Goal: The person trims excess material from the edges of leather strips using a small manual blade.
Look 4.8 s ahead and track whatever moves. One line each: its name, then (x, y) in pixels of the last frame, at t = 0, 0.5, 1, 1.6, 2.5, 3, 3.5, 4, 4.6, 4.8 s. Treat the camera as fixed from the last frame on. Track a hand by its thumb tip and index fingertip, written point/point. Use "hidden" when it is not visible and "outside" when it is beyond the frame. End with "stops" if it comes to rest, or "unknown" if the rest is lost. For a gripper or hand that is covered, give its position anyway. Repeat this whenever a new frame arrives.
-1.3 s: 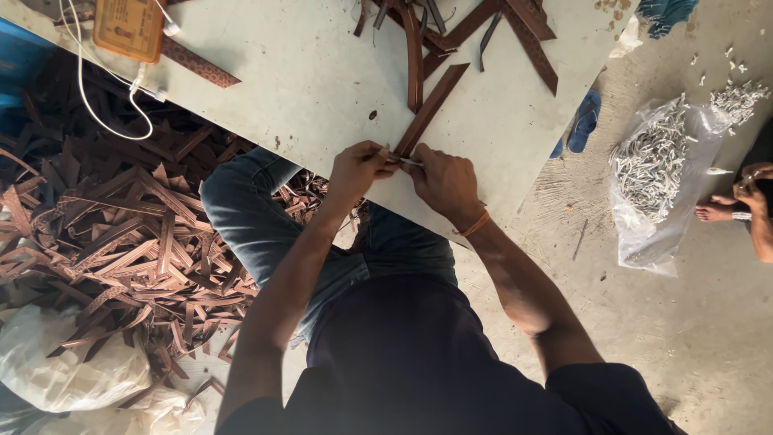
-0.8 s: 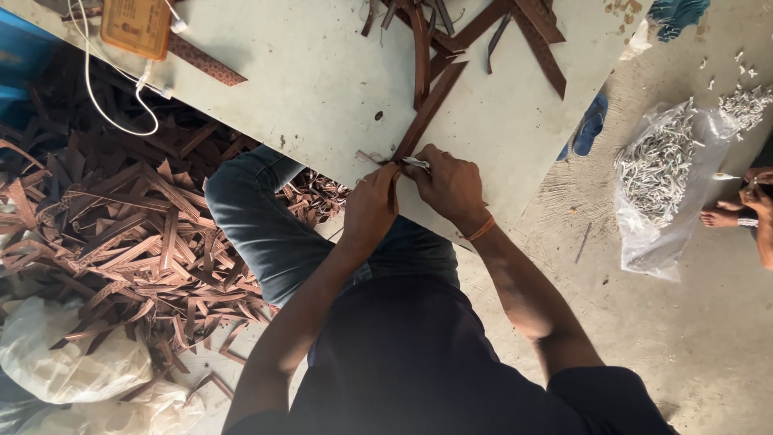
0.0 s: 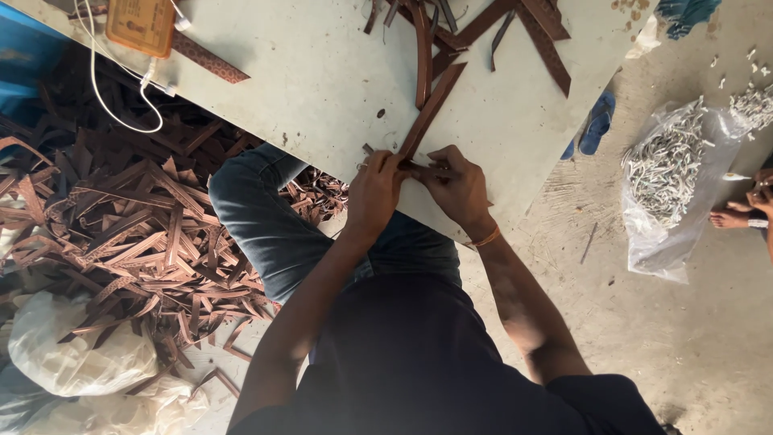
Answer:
small metal blade: (425, 170) (420, 169) (415, 162) (414, 164) (415, 161) (413, 162) (411, 160) (419, 174) (394, 203) (450, 139)
V-shaped brown leather strip: (418, 129) (425, 128) (426, 129) (425, 133) (424, 129) (421, 130) (421, 130) (419, 135) (345, 230) hidden
thin leather offcut: (401, 191) (407, 190) (411, 192) (397, 179) (387, 154) (392, 179) (389, 180) (254, 187) hidden hidden
left hand: (406, 175)/(400, 157) (395, 171)/(398, 157) (401, 176)/(401, 161) (393, 155)/(391, 154) (391, 160)/(393, 156) (392, 164)/(395, 156) (382, 161)/(386, 155) (279, 189)/(284, 190) (310, 217)/(317, 214) (200, 272)/(216, 235)
right hand: (416, 174)/(436, 160) (413, 174)/(429, 164) (414, 166)/(423, 160) (408, 168)/(425, 160) (412, 165)/(428, 158) (410, 167)/(426, 160) (409, 164)/(425, 158) (409, 180)/(423, 161) (383, 221)/(380, 197) (434, 142)/(444, 124)

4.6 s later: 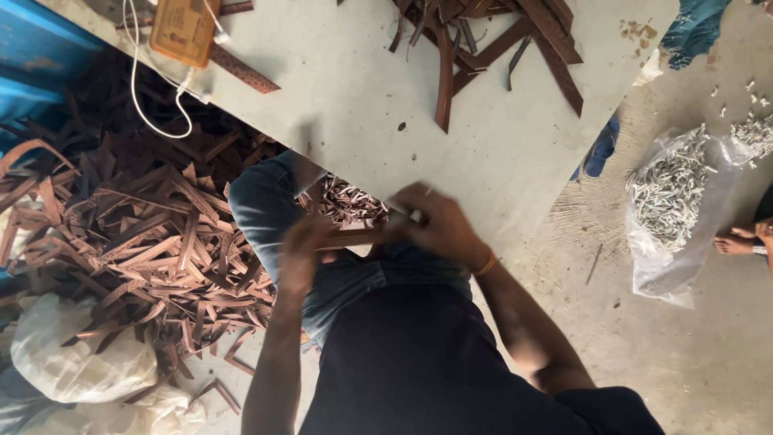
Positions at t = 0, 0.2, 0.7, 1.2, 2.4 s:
small metal blade: (405, 210) (458, 151) (530, 38) (492, 183) (450, 213)
V-shaped brown leather strip with thin edge pieces: hidden hidden (526, 18) (444, 147) (423, 162)
left hand: (322, 224)/(329, 222) (215, 276)/(231, 241) (302, 240)/(311, 233) (358, 211)/(361, 201) (427, 224)/(417, 191)
right hand: (393, 228)/(391, 204) (442, 154)/(452, 137) (526, 36)/(544, 13) (486, 184)/(487, 167) (432, 210)/(432, 202)

